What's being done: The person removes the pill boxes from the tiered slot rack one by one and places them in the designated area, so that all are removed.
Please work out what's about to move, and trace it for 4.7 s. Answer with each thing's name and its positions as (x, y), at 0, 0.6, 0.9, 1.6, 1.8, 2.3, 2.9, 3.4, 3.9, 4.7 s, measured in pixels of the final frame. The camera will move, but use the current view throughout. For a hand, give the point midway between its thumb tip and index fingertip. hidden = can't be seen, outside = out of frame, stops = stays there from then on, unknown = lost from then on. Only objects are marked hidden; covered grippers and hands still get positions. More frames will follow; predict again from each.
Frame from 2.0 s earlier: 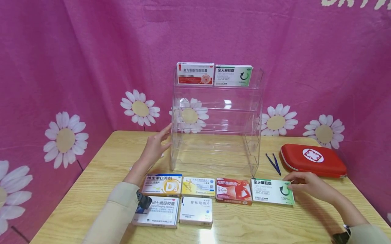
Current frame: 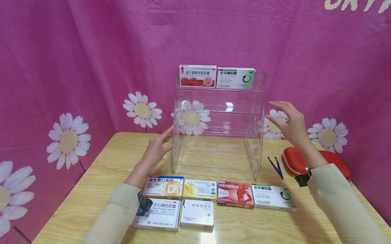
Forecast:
white and green pill box: (236, 79) (236, 79) (236, 79) (235, 79) (235, 78) (236, 72) (243, 64) (249, 89) (248, 129) (239, 189)
right hand: (267, 111) (253, 78) (246, 76) (247, 77) (248, 77) (251, 71) (260, 69) (268, 94) (267, 129) (256, 186)

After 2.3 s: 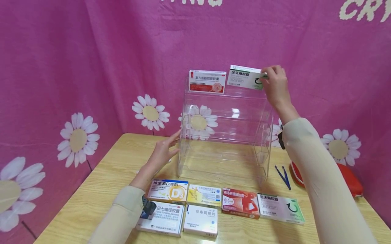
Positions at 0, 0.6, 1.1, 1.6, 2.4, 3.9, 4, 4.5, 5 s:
white and green pill box: (246, 78) (254, 70) (260, 96) (258, 137) (247, 199) (243, 228) stops
right hand: (262, 77) (271, 75) (280, 101) (277, 138) (265, 196) (254, 217) stops

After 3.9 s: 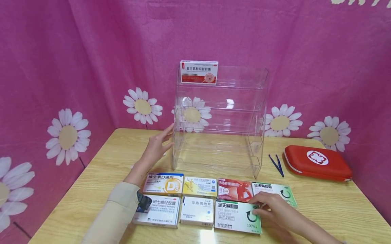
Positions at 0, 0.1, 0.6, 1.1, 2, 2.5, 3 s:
right hand: (248, 206) (248, 206) (248, 206) (249, 208) (243, 150) (231, 107) (221, 75)

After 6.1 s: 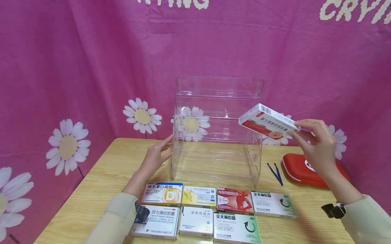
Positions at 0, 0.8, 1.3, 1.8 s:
white and red pill box: (268, 122) (284, 179) (288, 205) (290, 222)
right hand: (290, 129) (304, 180) (310, 202) (309, 213)

